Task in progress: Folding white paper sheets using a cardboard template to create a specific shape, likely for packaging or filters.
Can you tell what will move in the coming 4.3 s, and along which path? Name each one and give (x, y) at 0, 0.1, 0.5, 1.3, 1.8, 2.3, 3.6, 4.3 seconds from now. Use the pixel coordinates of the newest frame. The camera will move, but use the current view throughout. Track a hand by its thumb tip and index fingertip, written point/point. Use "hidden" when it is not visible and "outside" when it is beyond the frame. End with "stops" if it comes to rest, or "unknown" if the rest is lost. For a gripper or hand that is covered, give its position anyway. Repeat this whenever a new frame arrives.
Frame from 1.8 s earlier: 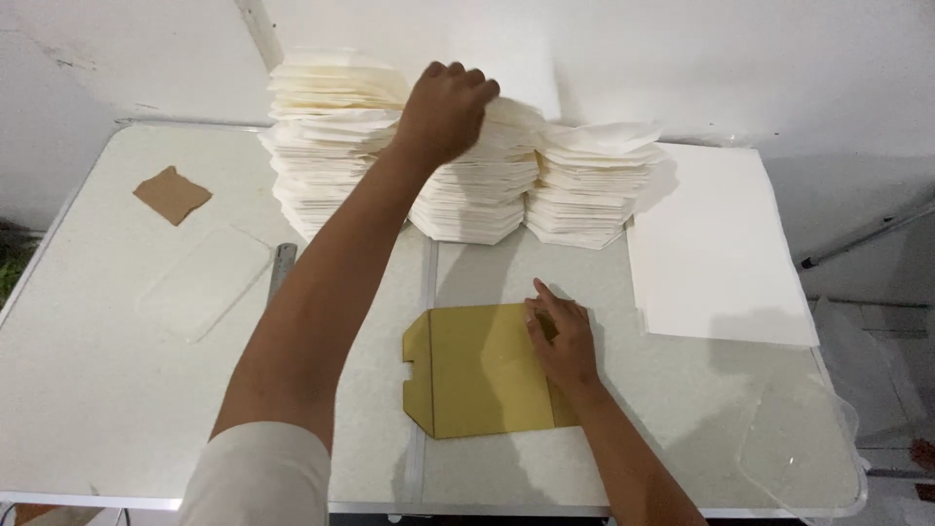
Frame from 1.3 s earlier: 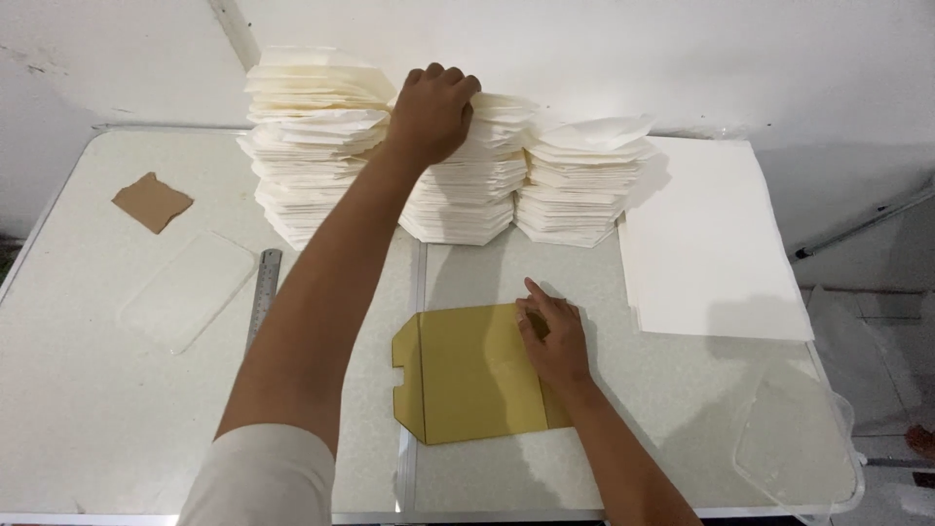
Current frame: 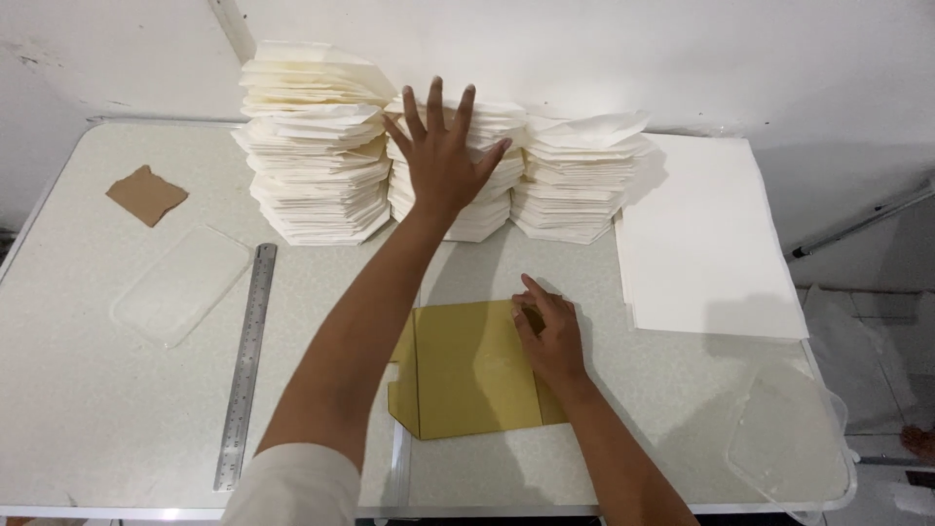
folded white paper bag: (465, 105) (449, 80) stops
left hand: (511, 139)/(472, 87) (504, 150)/(470, 84) (476, 289)/(473, 234) (474, 343)/(456, 314) (468, 341)/(454, 315) stops
right hand: (518, 309)/(523, 276) (522, 308)/(528, 275) (624, 315)/(667, 296) (635, 309)/(662, 317) (639, 305)/(666, 314) (636, 285)/(660, 281) (640, 311)/(663, 288) (643, 309)/(664, 287)

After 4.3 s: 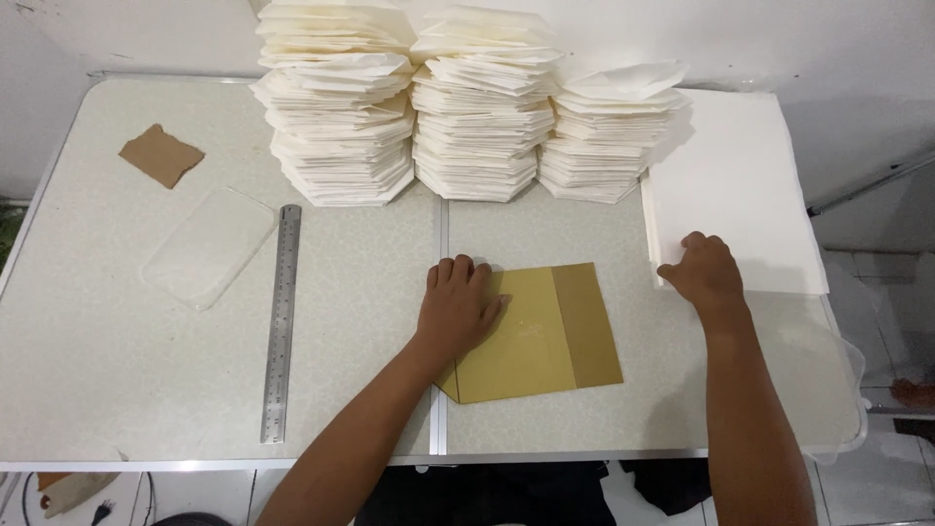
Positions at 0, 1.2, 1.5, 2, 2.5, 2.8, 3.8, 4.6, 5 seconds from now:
yellow-brown cardboard template: (522, 332) (522, 332) (522, 332) (522, 332) (522, 332) (522, 332) (522, 332) (522, 332) (593, 301)
white paper sheet: (730, 190) (730, 190) (732, 189) (741, 201) (546, 323) (506, 309) (496, 294) (420, 281) (428, 279)
left hand: (499, 298)/(484, 276) (499, 299)/(485, 277) (498, 298)/(485, 278) (501, 298)/(481, 274) (475, 394)/(502, 270) (466, 327)/(457, 228) (417, 251)/(425, 246) (491, 307)/(465, 253) (490, 300)/(464, 255)
right hand: (668, 268)/(688, 246) (664, 268)/(688, 247) (673, 261)/(688, 251) (711, 216)/(714, 225) (569, 214)/(563, 228) (512, 226)/(510, 244) (516, 245)/(520, 217) (558, 351)/(616, 276) (652, 283)/(657, 252)

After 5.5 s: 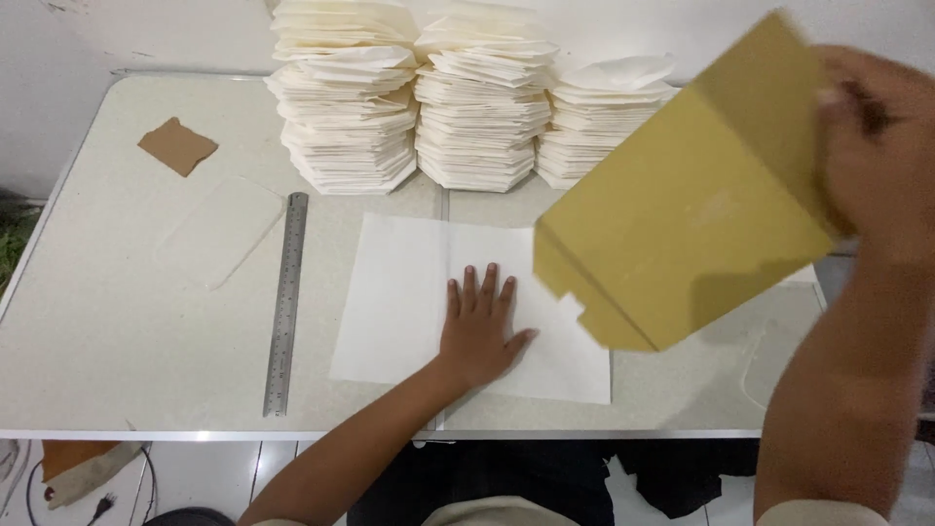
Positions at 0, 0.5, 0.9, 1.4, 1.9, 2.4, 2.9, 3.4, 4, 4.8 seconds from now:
yellow-brown cardboard template: (694, 202) (523, 275) (492, 280) (499, 277) (493, 274) (491, 266) (488, 271) (486, 276) (499, 275) (503, 276)
white paper sheet: (473, 307) (472, 319) (475, 319) (488, 320) (493, 323) (493, 323) (493, 323) (494, 325) (496, 325) (527, 329)
left hand: (534, 330)/(509, 277) (435, 300)/(436, 260) (434, 299)/(433, 263) (451, 316)/(439, 277) (460, 322)/(438, 280) (486, 374)/(436, 280) (481, 378)/(436, 282) (430, 283)/(392, 251) (387, 292)/(384, 310) (487, 310)/(484, 302)
right hand: (830, 103)/(803, 66) (559, 202)/(543, 186) (529, 255)/(528, 218) (565, 315)/(549, 271) (563, 319)/(568, 295) (538, 346)/(549, 296) (520, 376)/(535, 314) (519, 375)/(534, 321) (511, 378)/(508, 344) (510, 380)/(517, 352)

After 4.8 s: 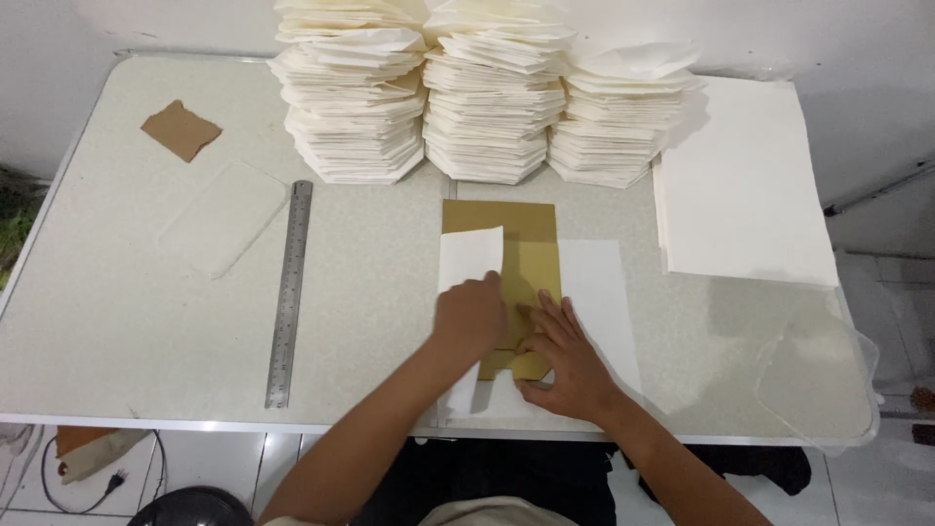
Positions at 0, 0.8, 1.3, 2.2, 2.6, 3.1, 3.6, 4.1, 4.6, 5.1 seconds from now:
yellow-brown cardboard template: (508, 285) (499, 289) (499, 290) (499, 265) (500, 265) (509, 261) (509, 261) (510, 263) (515, 256) (520, 260)
white paper sheet: (533, 327) (491, 328) (491, 331) (491, 331) (491, 331) (501, 331) (523, 331) stops
left hand: (492, 307)/(489, 299) (382, 311)/(364, 269) (482, 376)/(520, 353) (457, 325)/(450, 291) (421, 279)/(402, 249) (396, 309)/(394, 321) (431, 271)/(429, 298) (483, 265)/(480, 284) (514, 297)/(510, 288) (509, 300)/(481, 243)
right hand: (513, 379)/(522, 352) (546, 338)/(551, 309) (585, 302)/(586, 281) (551, 216)/(551, 190) (554, 224)/(559, 195) (570, 232)/(553, 217) (563, 233)/(554, 225) (561, 234)/(554, 227) stops

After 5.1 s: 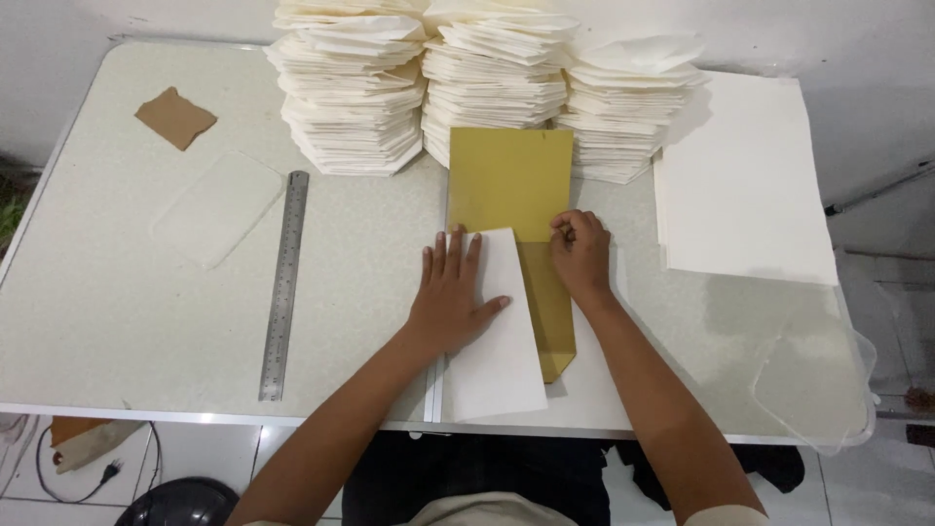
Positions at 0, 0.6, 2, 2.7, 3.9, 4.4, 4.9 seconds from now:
left hand: (507, 296)/(480, 238) (523, 346)/(508, 262) (468, 390)/(497, 365) (492, 409)/(502, 376) (503, 348)/(521, 308) (496, 344)/(519, 310) (494, 345)/(517, 309)
right hand: (559, 233)/(555, 229) (554, 246)/(553, 231) (555, 234)/(552, 232) (555, 233)/(552, 231) (577, 259)/(552, 225) (576, 277)/(564, 247) (577, 326)/(567, 272)

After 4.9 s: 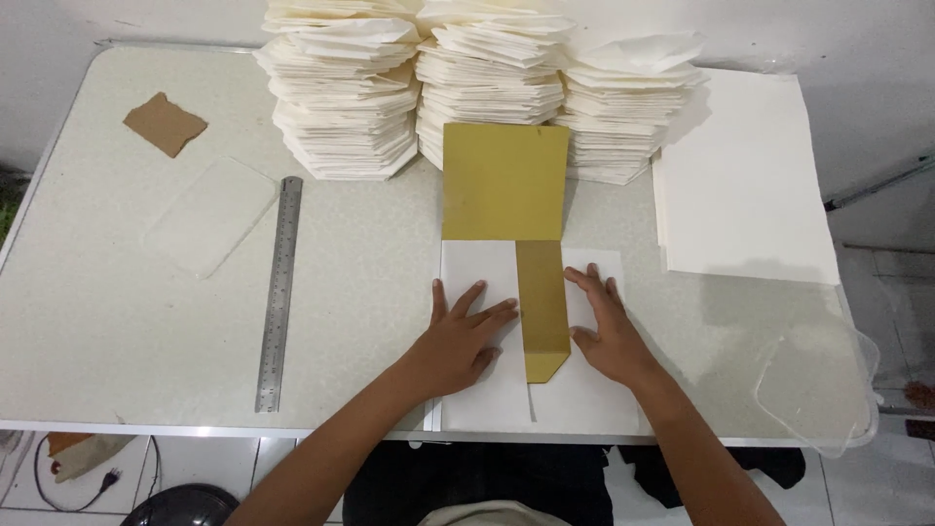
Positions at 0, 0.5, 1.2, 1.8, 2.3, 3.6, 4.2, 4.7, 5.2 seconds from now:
left hand: (493, 351)/(515, 315) (484, 345)/(512, 316) (530, 345)/(503, 260) (544, 376)/(519, 304) (534, 363)/(522, 307) (545, 359)/(535, 302) (549, 372)/(540, 311) (550, 382)/(544, 314) (555, 379)/(546, 310)
right hand: (577, 330)/(566, 276) (571, 331)/(556, 282) (572, 331)/(552, 287) (571, 332)/(550, 291) (572, 322)/(561, 279) (588, 312)/(647, 274) (583, 329)/(607, 271) (574, 335)/(587, 284) (581, 344)/(573, 285)

